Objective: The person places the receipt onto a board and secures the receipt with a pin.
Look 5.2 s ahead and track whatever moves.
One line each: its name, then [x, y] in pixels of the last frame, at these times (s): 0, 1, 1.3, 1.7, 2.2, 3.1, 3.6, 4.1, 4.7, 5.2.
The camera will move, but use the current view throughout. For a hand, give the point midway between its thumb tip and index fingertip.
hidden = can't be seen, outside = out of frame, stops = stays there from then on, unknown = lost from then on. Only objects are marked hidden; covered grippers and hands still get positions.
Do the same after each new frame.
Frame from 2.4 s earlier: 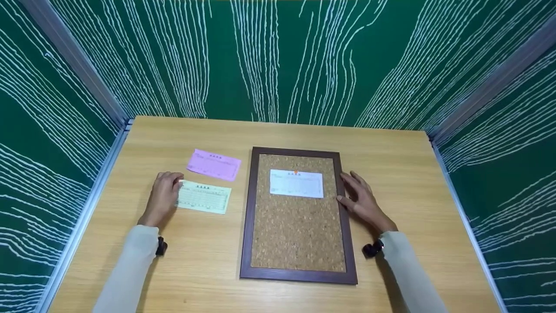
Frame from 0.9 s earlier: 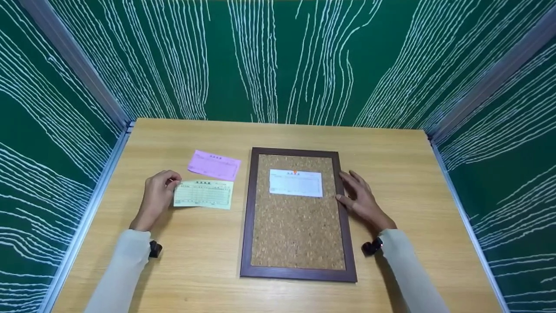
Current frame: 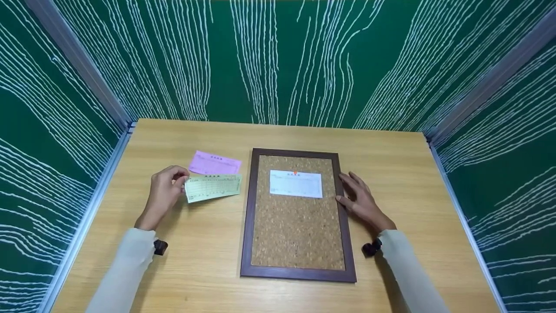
light green receipt: [213, 187] [215, 186] [217, 186] [219, 185] [224, 184] [231, 185] [233, 186] [235, 186] [239, 188] [243, 188]
left hand: [199, 174] [201, 173] [203, 174] [204, 173] [209, 173] [215, 172] [216, 173] [218, 174] [222, 175] [226, 177]

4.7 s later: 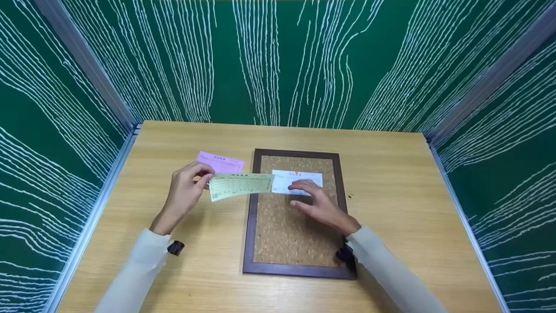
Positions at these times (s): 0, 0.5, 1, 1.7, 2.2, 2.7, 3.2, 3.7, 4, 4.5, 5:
light green receipt: [242, 185] [246, 186] [249, 187] [254, 189] [265, 193] [280, 196] [293, 198] [295, 200] stops
left hand: [225, 173] [229, 174] [231, 175] [236, 177] [248, 180] [264, 183] [277, 184] [279, 184] stops
right hand: [300, 194] [295, 194] [291, 194] [293, 196] [304, 201] [319, 204] [329, 209] [330, 210] [332, 210] stops

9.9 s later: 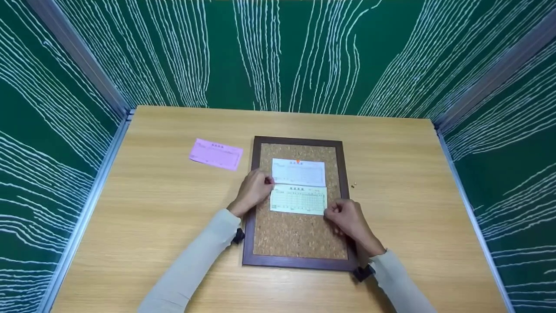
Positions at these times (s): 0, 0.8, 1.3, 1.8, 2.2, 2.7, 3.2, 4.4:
right hand: [339, 212] [340, 212] [339, 212] [340, 212] [340, 211] [340, 207] [344, 203] [354, 197]

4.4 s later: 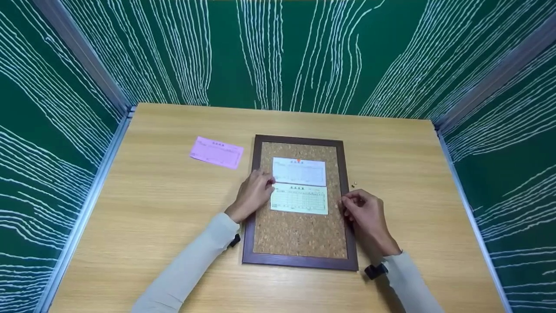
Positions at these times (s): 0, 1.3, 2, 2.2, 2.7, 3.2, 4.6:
right hand: [355, 197] [357, 196] [363, 189] [366, 188] [367, 185] [366, 182] [369, 181]

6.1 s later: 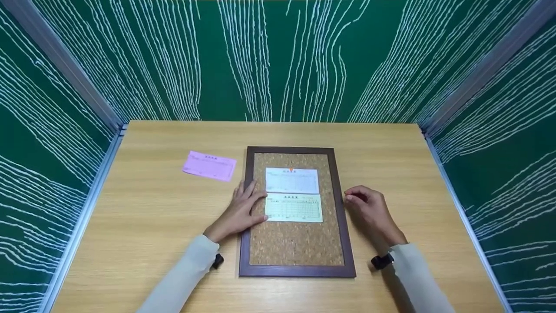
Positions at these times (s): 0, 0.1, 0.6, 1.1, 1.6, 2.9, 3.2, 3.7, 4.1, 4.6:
small push pin: [346, 194] [344, 194] [338, 195] [336, 195] [334, 195] [320, 194] [316, 195] [311, 197] [307, 198] [305, 200]
right hand: [357, 193] [356, 194] [351, 193] [349, 193] [346, 195] [331, 195] [327, 195] [322, 196] [319, 198] [317, 199]

